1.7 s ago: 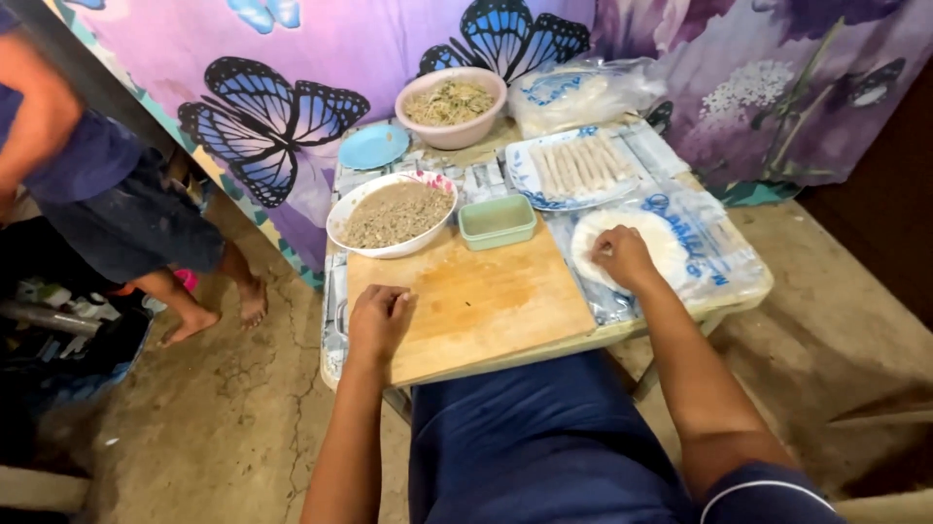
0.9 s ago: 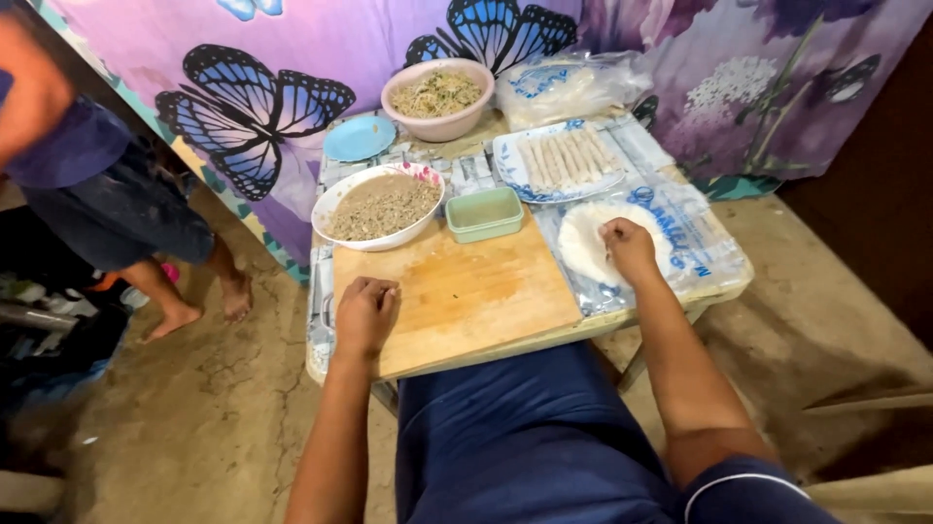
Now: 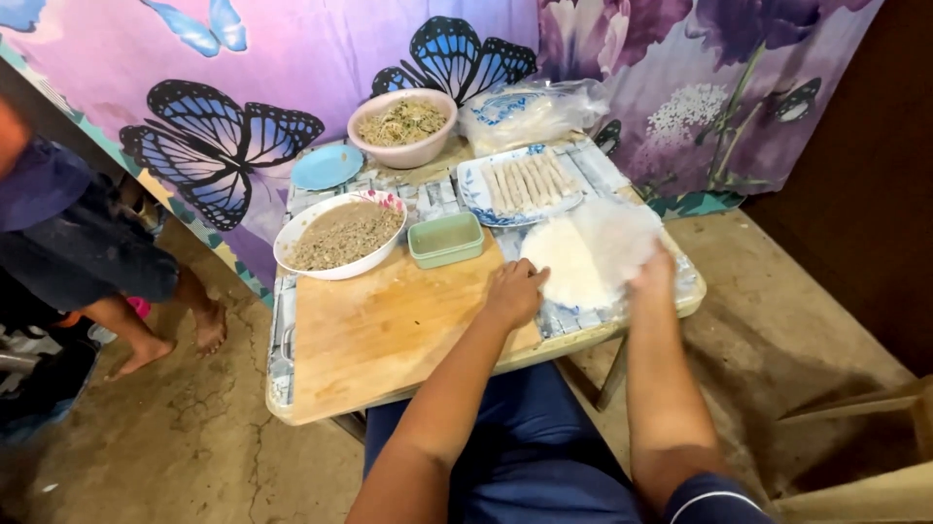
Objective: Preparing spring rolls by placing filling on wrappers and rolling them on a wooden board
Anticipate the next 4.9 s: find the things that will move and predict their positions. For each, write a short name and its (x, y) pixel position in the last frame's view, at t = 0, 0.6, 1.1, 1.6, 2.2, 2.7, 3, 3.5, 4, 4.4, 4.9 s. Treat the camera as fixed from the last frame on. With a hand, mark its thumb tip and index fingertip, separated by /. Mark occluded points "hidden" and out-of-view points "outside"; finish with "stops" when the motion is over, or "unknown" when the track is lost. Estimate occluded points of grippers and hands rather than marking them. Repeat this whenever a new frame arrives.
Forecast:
thin round spring roll wrapper: (615, 240) (502, 294) (382, 342) (373, 346) stops
left hand: (541, 293)/(550, 274) (461, 299)/(452, 275) (347, 342)/(330, 320) (353, 366)/(338, 342) (347, 367)/(334, 343) (343, 363)/(331, 340) stops
right hand: (627, 238)/(616, 234) (531, 244)/(492, 262) (425, 319)/(409, 279) (375, 263)/(378, 263) (325, 268)/(327, 269) (332, 252)/(329, 255) (318, 269)/(320, 269) (342, 270)/(317, 255) (329, 278)/(316, 270) (320, 259)/(327, 260) (349, 248)/(355, 247)

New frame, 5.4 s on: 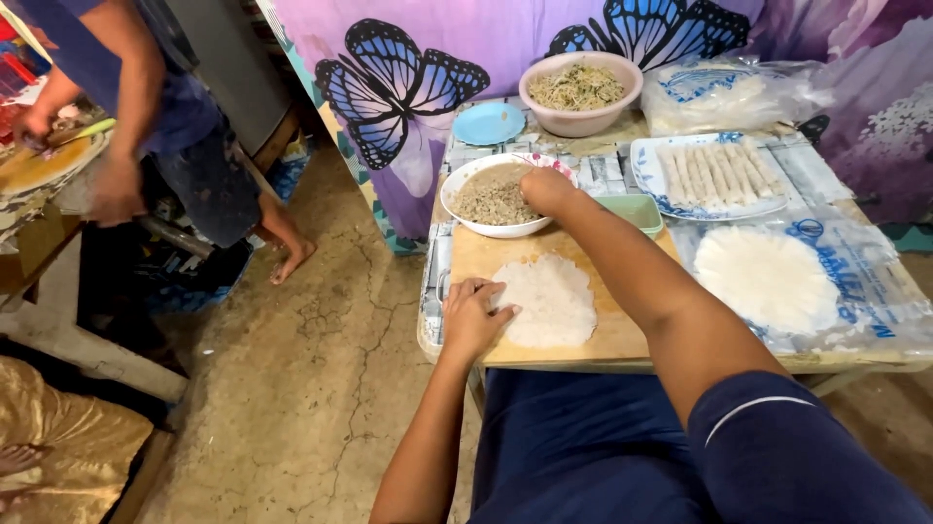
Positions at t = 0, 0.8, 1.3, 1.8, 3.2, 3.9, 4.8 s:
portion of minced filling: hidden (540, 288) (547, 316) stops
left hand: (516, 310)/(504, 288) (498, 300)/(504, 285) (547, 321)/(545, 308) (540, 334)/(536, 306) (539, 335)/(538, 319) (529, 323)/(526, 307) (533, 345)/(535, 328)
right hand: (526, 200)/(531, 197) (547, 299)/(521, 285) (553, 314)/(554, 319) (567, 309)/(558, 307) (571, 328)/(566, 309) (581, 303)/(589, 286) (570, 292)/(567, 286)

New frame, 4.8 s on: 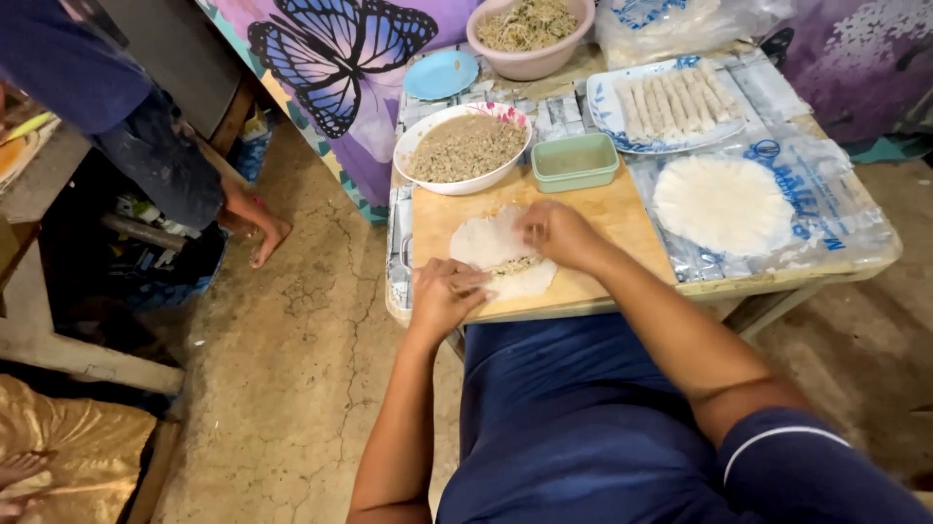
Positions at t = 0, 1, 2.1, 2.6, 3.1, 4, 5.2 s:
thin round spring roll wrapper: (503, 255) (503, 255) (500, 245) (497, 241) (496, 237) (498, 237) (487, 239)
left hand: (489, 296)/(489, 279) (489, 294)/(488, 291) (483, 258)/(475, 259) (503, 271)/(507, 260) (496, 258)/(499, 251) (487, 249)/(490, 244) (478, 248)/(477, 240)
right hand: (523, 240)/(519, 234) (509, 254)/(485, 251) (522, 275)/(512, 263) (523, 258)/(515, 256) (515, 254)/(507, 253) (514, 237)/(505, 237) (504, 238)/(491, 231)

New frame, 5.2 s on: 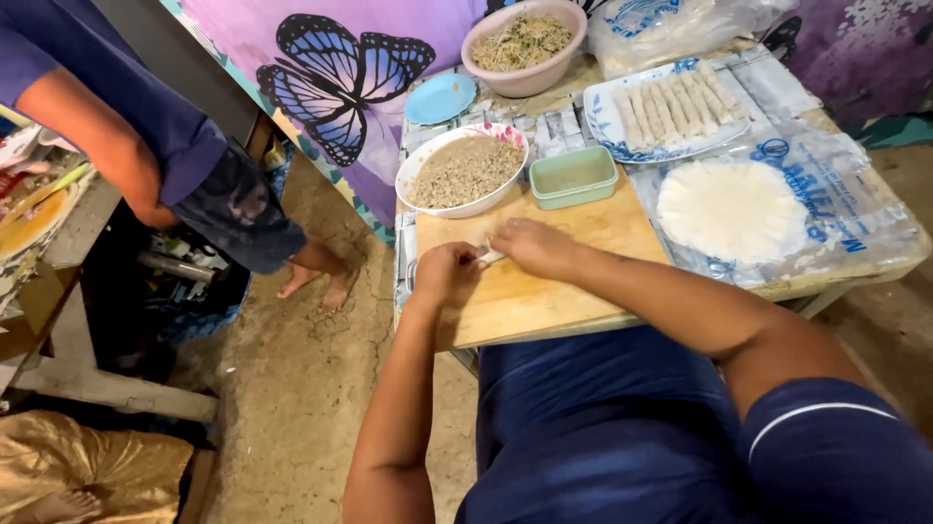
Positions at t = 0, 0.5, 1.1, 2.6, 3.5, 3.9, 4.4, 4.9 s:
thin round spring roll wrapper: (491, 255) (488, 249) (483, 242) (509, 277) (504, 283) (515, 278) (510, 261) (618, 106)
left hand: (482, 266)/(480, 257) (467, 266)/(468, 250) (475, 260)/(474, 243) (496, 290)/(492, 261) (500, 292)/(498, 275) (498, 287)/(497, 272) (475, 272)/(471, 251) (465, 280)/(455, 257)
right hand: (508, 253)/(494, 247) (508, 240)/(501, 240) (499, 236)/(497, 234) (520, 290)/(512, 261) (518, 287)/(517, 276) (512, 289)/(506, 278) (529, 270)/(522, 258) (613, 109)/(628, 105)

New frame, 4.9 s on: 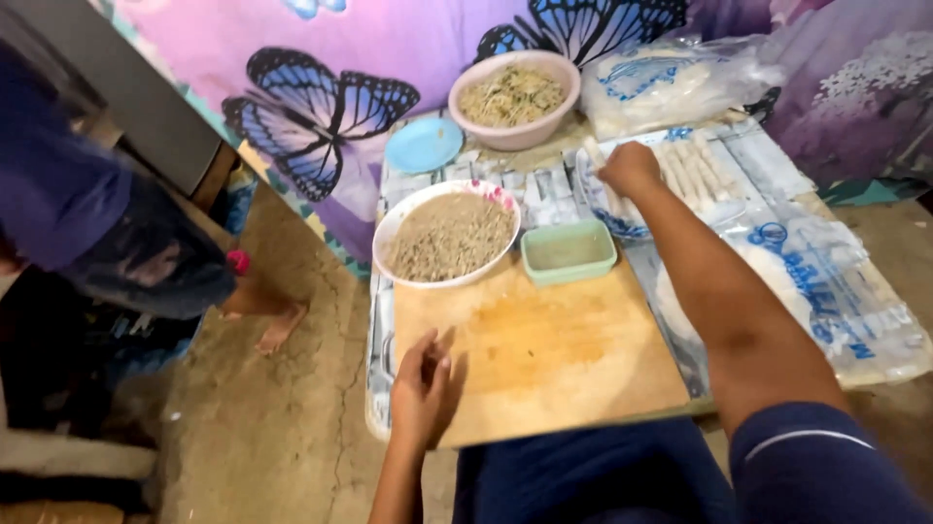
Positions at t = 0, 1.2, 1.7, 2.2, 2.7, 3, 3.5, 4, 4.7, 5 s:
left hand: (443, 362)/(433, 334) (458, 282)/(462, 269) (445, 329)/(449, 319) (463, 333)/(462, 309) (419, 311)/(413, 301) (520, 370)/(482, 322) (520, 367)/(484, 322) (497, 354)/(483, 323) (543, 312)/(548, 268) (508, 320)/(502, 294)
right hand: (597, 175)/(612, 171) (427, 277)/(403, 218) (587, 281)/(598, 279) (573, 302)/(590, 300) (603, 299)/(594, 302) (591, 289)/(594, 281) (581, 303)/(580, 285) (580, 314)/(582, 282) (590, 322)/(587, 287) (585, 316)/(587, 283)

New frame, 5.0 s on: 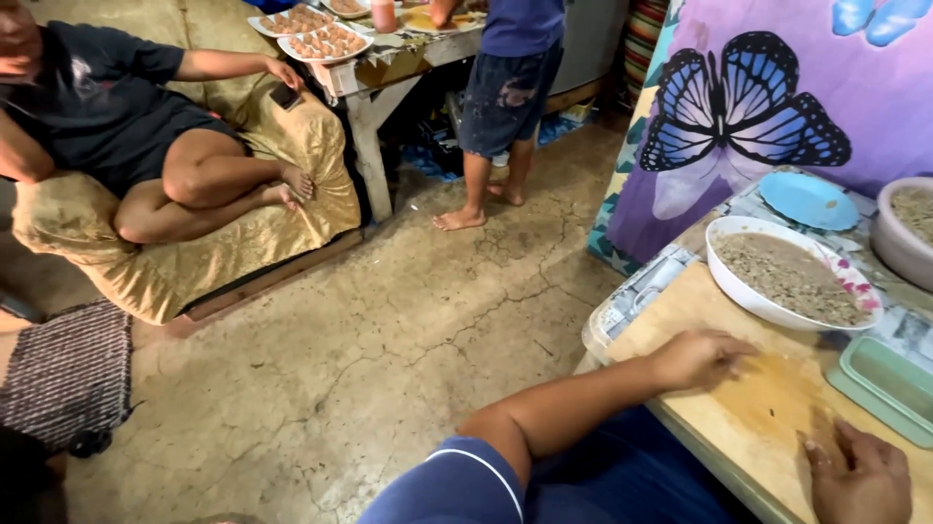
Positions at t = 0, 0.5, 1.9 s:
left hand: (739, 369)/(761, 349) (765, 349)/(744, 361) (736, 351)/(742, 331)
right hand: (809, 440)/(845, 422) (819, 437)/(842, 423) (803, 447)/(837, 470)

